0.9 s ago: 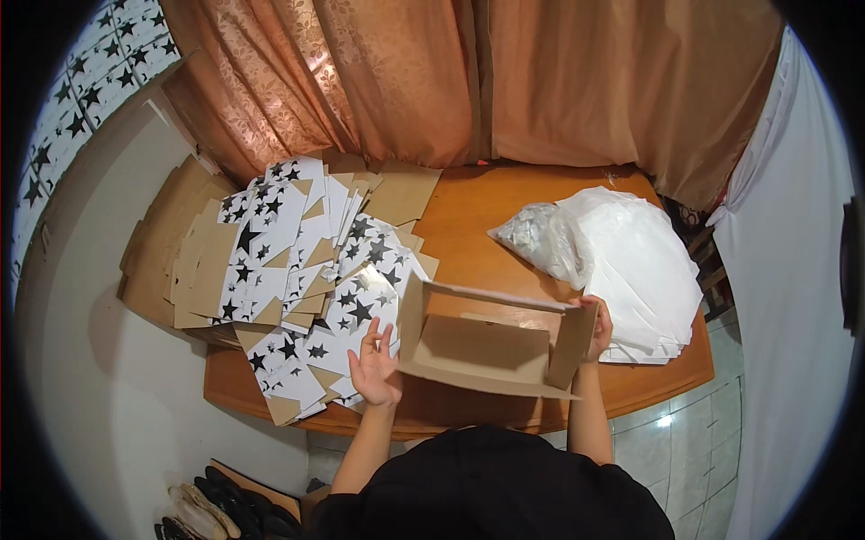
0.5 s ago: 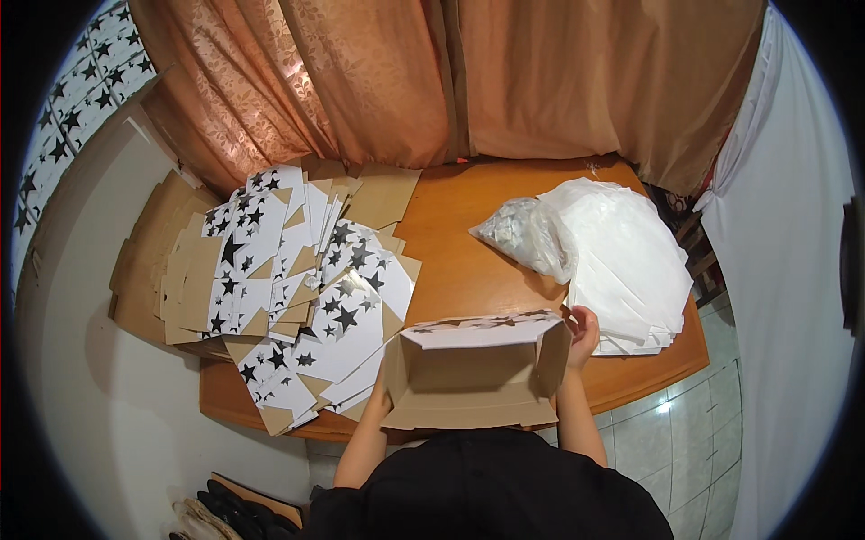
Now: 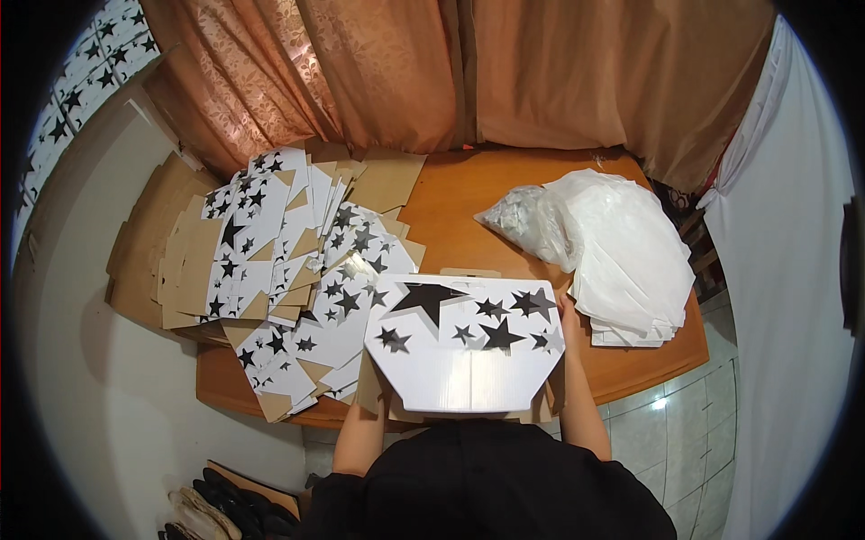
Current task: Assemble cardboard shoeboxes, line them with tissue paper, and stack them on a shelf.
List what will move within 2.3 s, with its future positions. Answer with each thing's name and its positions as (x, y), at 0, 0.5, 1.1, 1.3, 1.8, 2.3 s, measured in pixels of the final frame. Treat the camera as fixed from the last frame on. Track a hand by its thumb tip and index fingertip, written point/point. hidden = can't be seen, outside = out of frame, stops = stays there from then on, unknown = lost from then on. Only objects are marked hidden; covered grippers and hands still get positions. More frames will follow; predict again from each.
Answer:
star-patterned cardboard shoebox: (465, 347) (468, 353) (467, 346) (480, 345) (485, 340) (482, 331)
left hand: (393, 321)/(399, 310) (398, 330)/(403, 316) (397, 295)/(400, 281) (407, 298)/(412, 287) (370, 299)/(367, 287) (442, 351)/(430, 336)
right hand: (563, 294)/(544, 303) (544, 297)/(532, 313) (537, 293)/(530, 292) (544, 298)/(542, 293) (581, 292)/(573, 281) (542, 311)/(543, 281)

